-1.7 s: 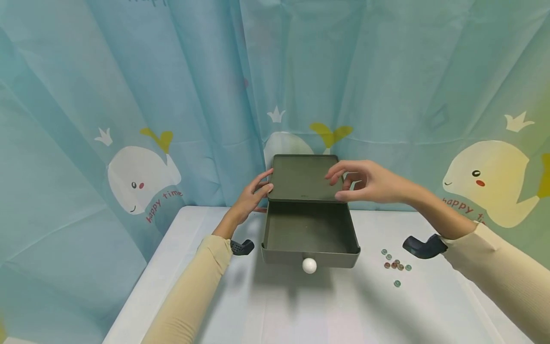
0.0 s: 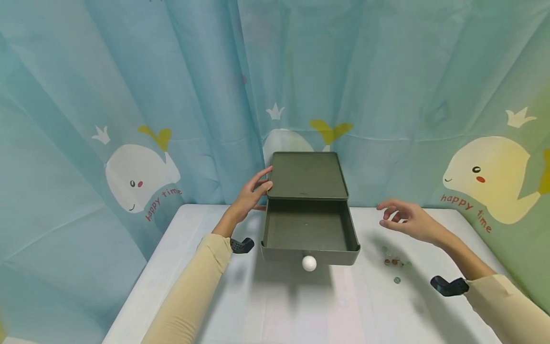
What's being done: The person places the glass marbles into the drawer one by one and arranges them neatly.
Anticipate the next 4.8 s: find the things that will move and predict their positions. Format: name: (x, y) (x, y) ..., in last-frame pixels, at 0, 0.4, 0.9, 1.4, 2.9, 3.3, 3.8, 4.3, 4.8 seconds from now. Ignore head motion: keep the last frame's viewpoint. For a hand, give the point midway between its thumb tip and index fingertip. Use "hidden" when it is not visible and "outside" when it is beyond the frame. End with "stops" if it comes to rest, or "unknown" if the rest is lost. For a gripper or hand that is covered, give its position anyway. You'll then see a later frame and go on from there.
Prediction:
green glass marble: (384, 248) (384, 248) (384, 248) (384, 248) (385, 250) (385, 249) (389, 237) (390, 220) (389, 202)
right hand: (380, 219) (382, 233) (386, 239) (384, 247) (384, 253) (386, 252) (389, 239) (389, 224) (389, 207)

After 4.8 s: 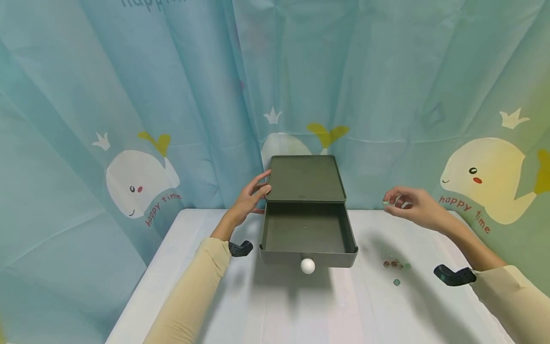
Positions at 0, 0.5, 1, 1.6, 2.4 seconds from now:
green glass marble: (386, 204) (383, 193) (379, 187) (366, 184) (323, 188)
right hand: (386, 208) (384, 197) (380, 192) (368, 189) (324, 193)

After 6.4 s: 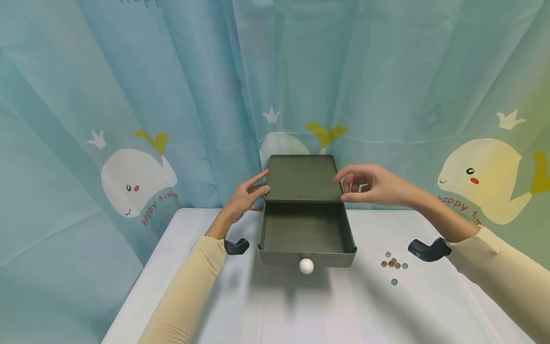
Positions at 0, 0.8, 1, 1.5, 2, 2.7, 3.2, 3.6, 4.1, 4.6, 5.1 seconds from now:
right hand: (340, 193) (375, 207) (379, 212) (384, 228) (390, 251) (394, 281) (396, 285) (397, 285) (397, 285) (397, 284) (398, 278)

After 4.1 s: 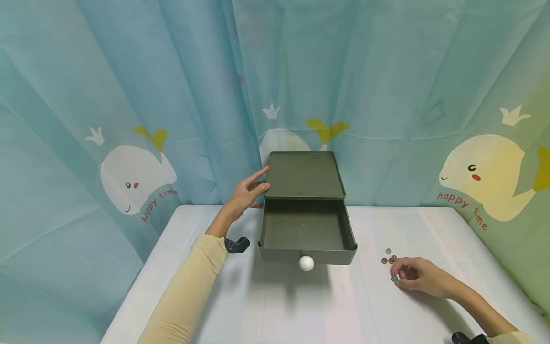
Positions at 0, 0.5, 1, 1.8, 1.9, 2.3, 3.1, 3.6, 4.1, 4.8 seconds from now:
green glass marble: (394, 278) (394, 278) (395, 272) (393, 240) (393, 236) (393, 222) (395, 200) (391, 194) (385, 190) (360, 183)
right hand: (398, 282) (398, 281) (398, 276) (394, 245) (395, 241) (394, 227) (397, 204) (392, 200) (388, 196) (364, 188)

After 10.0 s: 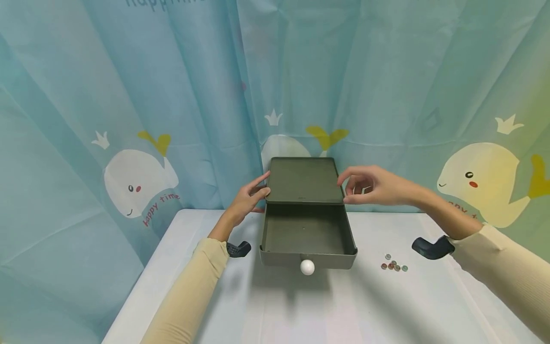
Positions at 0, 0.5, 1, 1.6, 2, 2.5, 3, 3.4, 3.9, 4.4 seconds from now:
right hand: (343, 196) (371, 201) (388, 214) (404, 239) (408, 251) (404, 262) (404, 269) stops

